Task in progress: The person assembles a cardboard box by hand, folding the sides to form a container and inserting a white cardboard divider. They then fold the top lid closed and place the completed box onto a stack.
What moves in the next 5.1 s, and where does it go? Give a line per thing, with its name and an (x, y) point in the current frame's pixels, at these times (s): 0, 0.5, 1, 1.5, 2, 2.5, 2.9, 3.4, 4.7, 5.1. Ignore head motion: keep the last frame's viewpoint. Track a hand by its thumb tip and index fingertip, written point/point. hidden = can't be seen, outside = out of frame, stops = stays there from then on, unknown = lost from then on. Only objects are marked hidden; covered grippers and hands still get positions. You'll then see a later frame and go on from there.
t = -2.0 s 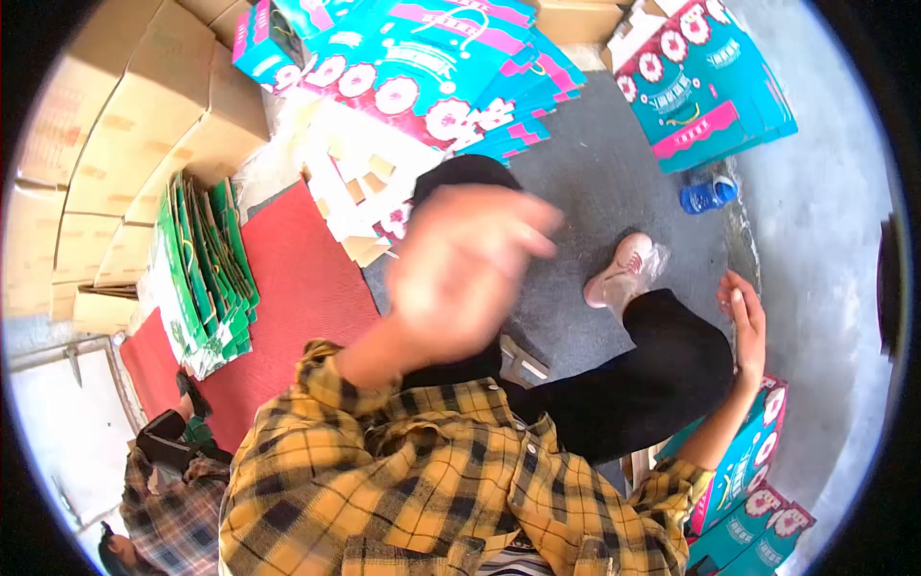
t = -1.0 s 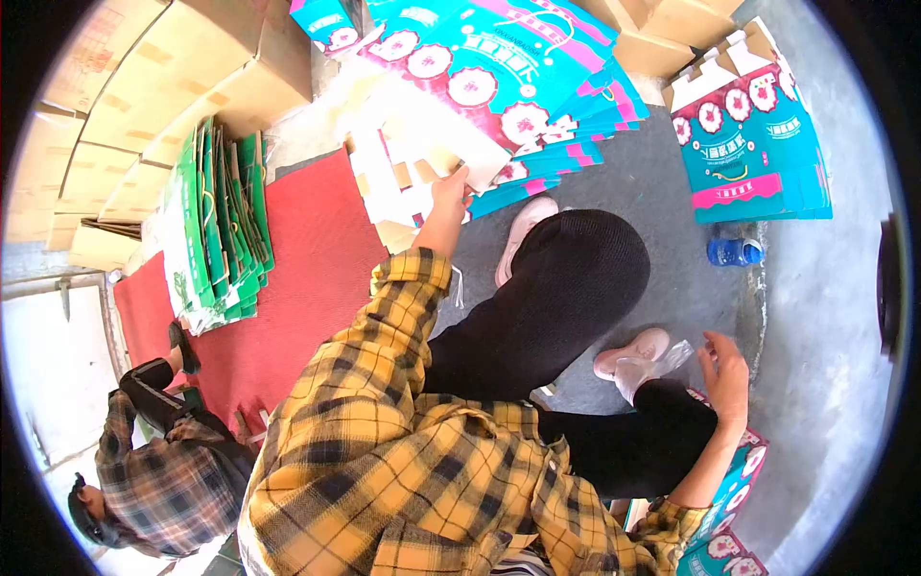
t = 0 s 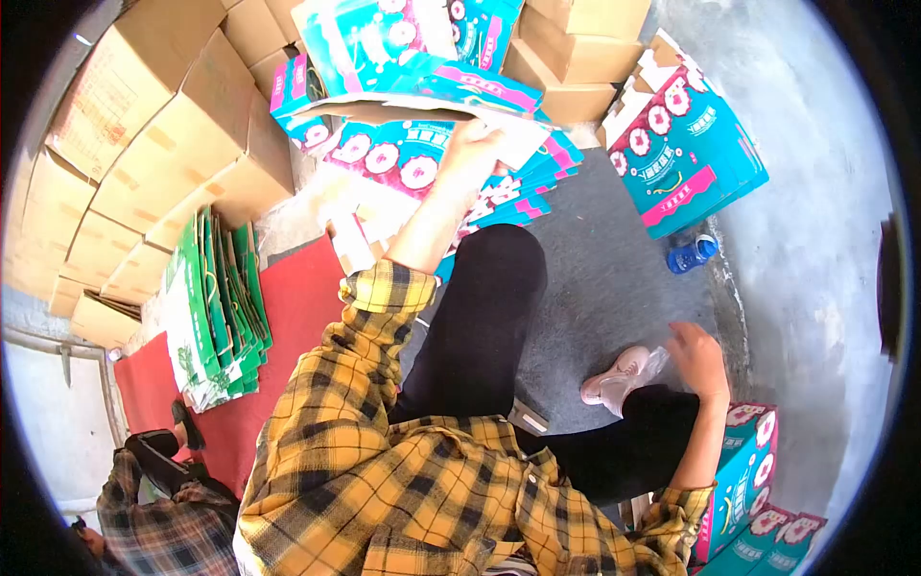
teal and pink cardboard gift box: (432, 104) (592, 267) (623, 293) (617, 296) (620, 295) (626, 295) (624, 271) (633, 278) (660, 248) (654, 281)
left hand: (507, 130)/(512, 129) (642, 363)/(637, 352) (660, 369)/(663, 349) unknown
right hand: (673, 341)/(677, 327) (696, 322)/(658, 299) (644, 325)/(644, 322) (642, 328)/(639, 324) (643, 324)/(639, 325) (654, 313)/(648, 314) (659, 297)/(649, 293) (672, 303)/(675, 289) (688, 272)/(677, 275) (665, 295)/(656, 298)

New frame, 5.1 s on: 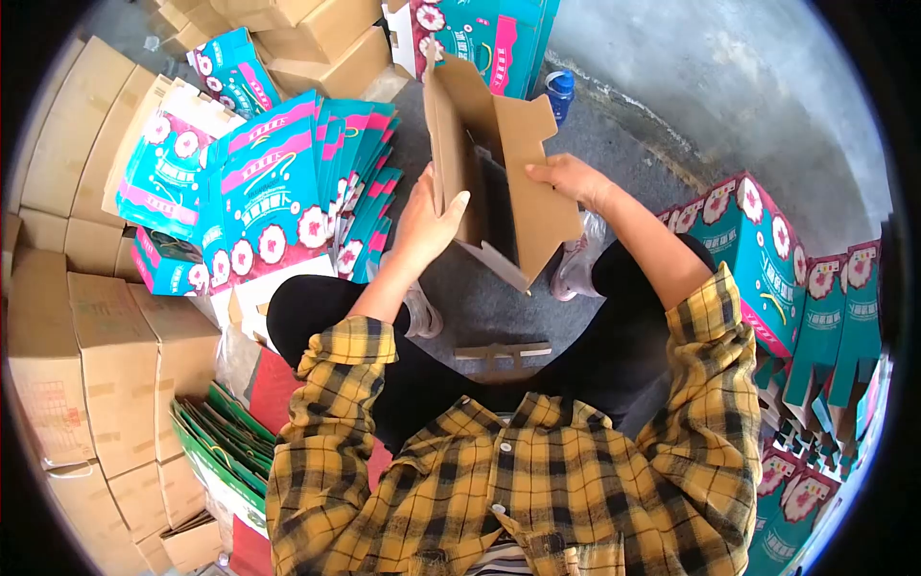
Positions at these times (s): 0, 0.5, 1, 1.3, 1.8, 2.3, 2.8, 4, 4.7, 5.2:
teal and pink cardboard gift box: (497, 170) (507, 164) (502, 176) (511, 176) (515, 156) (514, 175) (491, 168) (468, 163) (471, 170) (481, 198)
left hand: (468, 200)/(438, 162) (473, 248)/(473, 208) (504, 271)/(489, 215) (514, 265)/(501, 221) (509, 244)/(492, 205) (566, 267)/(547, 223) (475, 248)/(479, 224) (469, 222)/(454, 190) (358, 201)/(380, 206) (366, 209)/(402, 209)
right hand: (524, 170)/(523, 178) (540, 143)/(545, 153) (549, 142)/(573, 95) (549, 149)/(549, 117) (531, 113)/(537, 72) (538, 109)/(513, 109) (581, 153)/(583, 153) (529, 166)/(516, 150) (552, 99)/(549, 115) (553, 111)/(547, 138)

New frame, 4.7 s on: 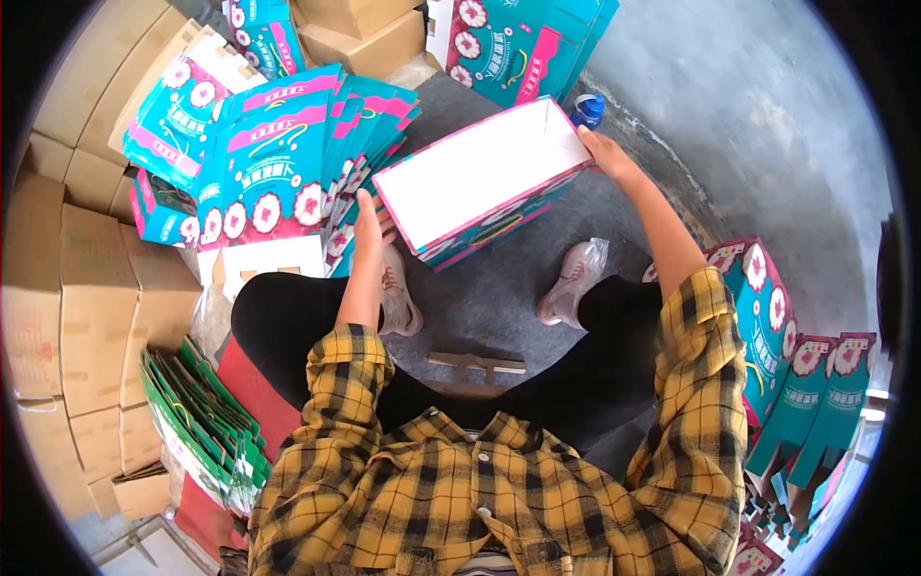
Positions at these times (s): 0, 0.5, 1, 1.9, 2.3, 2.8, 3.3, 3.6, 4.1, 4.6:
teal and pink cardboard gift box: (482, 180) (486, 210) (483, 149) (492, 219) (488, 222) (492, 215) (497, 219) (486, 218) (493, 219) (497, 225)
left hand: (360, 190)/(382, 197) (367, 199)/(404, 204) (328, 191)/(370, 179) (432, 222)/(422, 222) (411, 241)/(409, 237) (410, 244)/(409, 241) (415, 245)/(416, 239) (429, 244)/(417, 231) (431, 243)/(413, 230) (421, 231)/(418, 221)
right hand: (580, 124)/(573, 138) (578, 136)/(566, 161) (649, 112)/(619, 125) (537, 195)/(550, 194) (550, 198)/(559, 190) (450, 230)/(446, 223) (455, 239)/(462, 235) (552, 191)/(560, 191) (568, 140)/(571, 171) (552, 216)/(531, 170)

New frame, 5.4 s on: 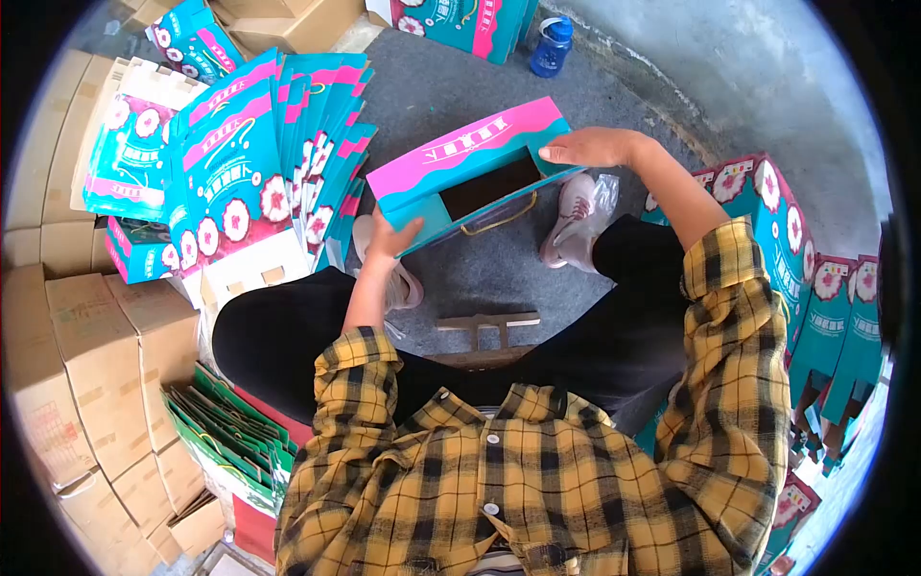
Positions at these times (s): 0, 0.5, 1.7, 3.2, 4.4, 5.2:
teal and pink cardboard gift box: (475, 173) (473, 175) (481, 165) (800, 269) (804, 287) (804, 287)
left hand: (422, 220)/(400, 191) (402, 198)/(380, 184) (401, 194)/(390, 194) unknown
right hand: (543, 155)/(555, 152) (555, 191)/(562, 162) (551, 140)/(567, 118) (805, 376)/(798, 364) (626, 292)/(604, 284) (614, 288)/(600, 280)

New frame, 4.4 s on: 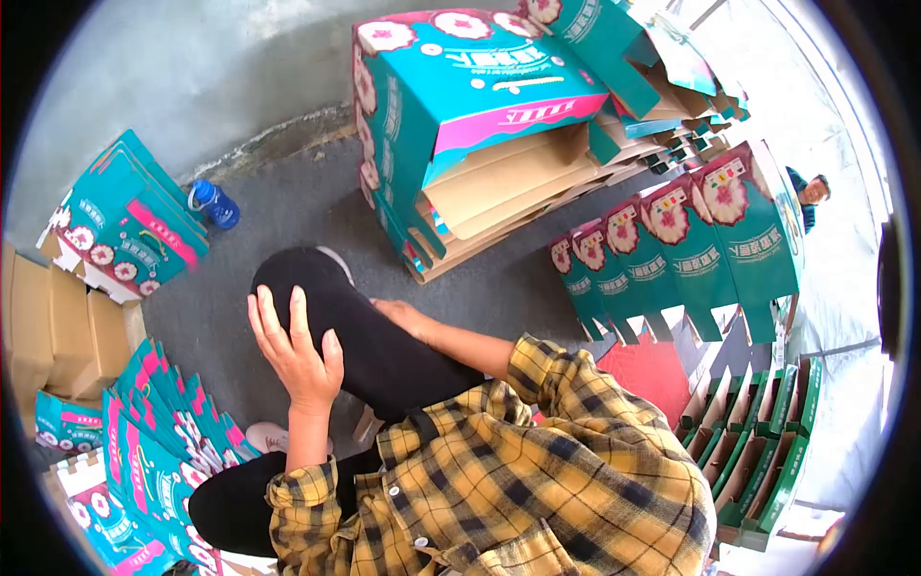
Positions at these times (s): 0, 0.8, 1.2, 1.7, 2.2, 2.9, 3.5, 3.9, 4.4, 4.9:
teal and pink cardboard gift box: (155, 482) (155, 482) (155, 482) (155, 482) (185, 551) (139, 564) (176, 487) (181, 444) (180, 385) (187, 345)
right hand: (372, 304)/(363, 314) (377, 304)/(371, 308) (245, 325)/(221, 299) (230, 309)/(217, 290) (231, 310)/(220, 289) (242, 293)/(231, 276) (165, 309)/(152, 288) (205, 361)/(209, 344) (165, 341)/(181, 343) (176, 286)/(193, 289)

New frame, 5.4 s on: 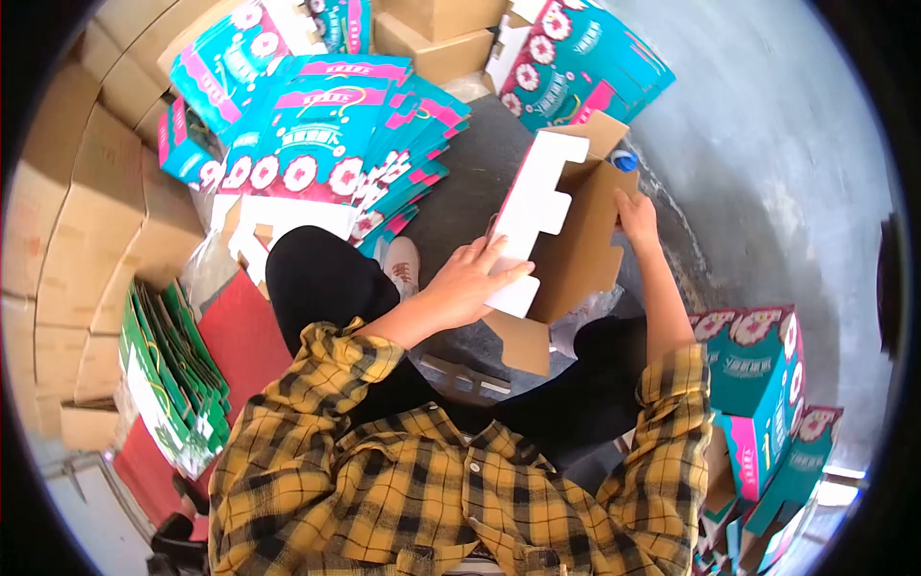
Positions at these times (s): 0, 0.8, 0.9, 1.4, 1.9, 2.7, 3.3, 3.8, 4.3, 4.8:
teal and pink cardboard gift box: (558, 230) (565, 239) (565, 236) (565, 235) (548, 253) (516, 247) (521, 246) (522, 253) (542, 270) (542, 245)
left hand: (492, 299)/(528, 262) (518, 334)/(524, 290) (521, 332)/(523, 290) (556, 332)/(561, 302) (499, 319)/(514, 298) (505, 305)/(497, 263) (504, 306)/(497, 271) (408, 228)/(422, 235) (430, 249)/(446, 250) (415, 248)/(423, 244)
right hand: (616, 190)/(613, 204) (619, 197)/(618, 209) (620, 199)/(617, 211) (618, 202)/(614, 214) (672, 194)/(649, 200) (577, 275)/(567, 229) (570, 278)/(563, 245) (628, 199)/(604, 216) (634, 210)/(614, 219) (642, 227)/(623, 221)

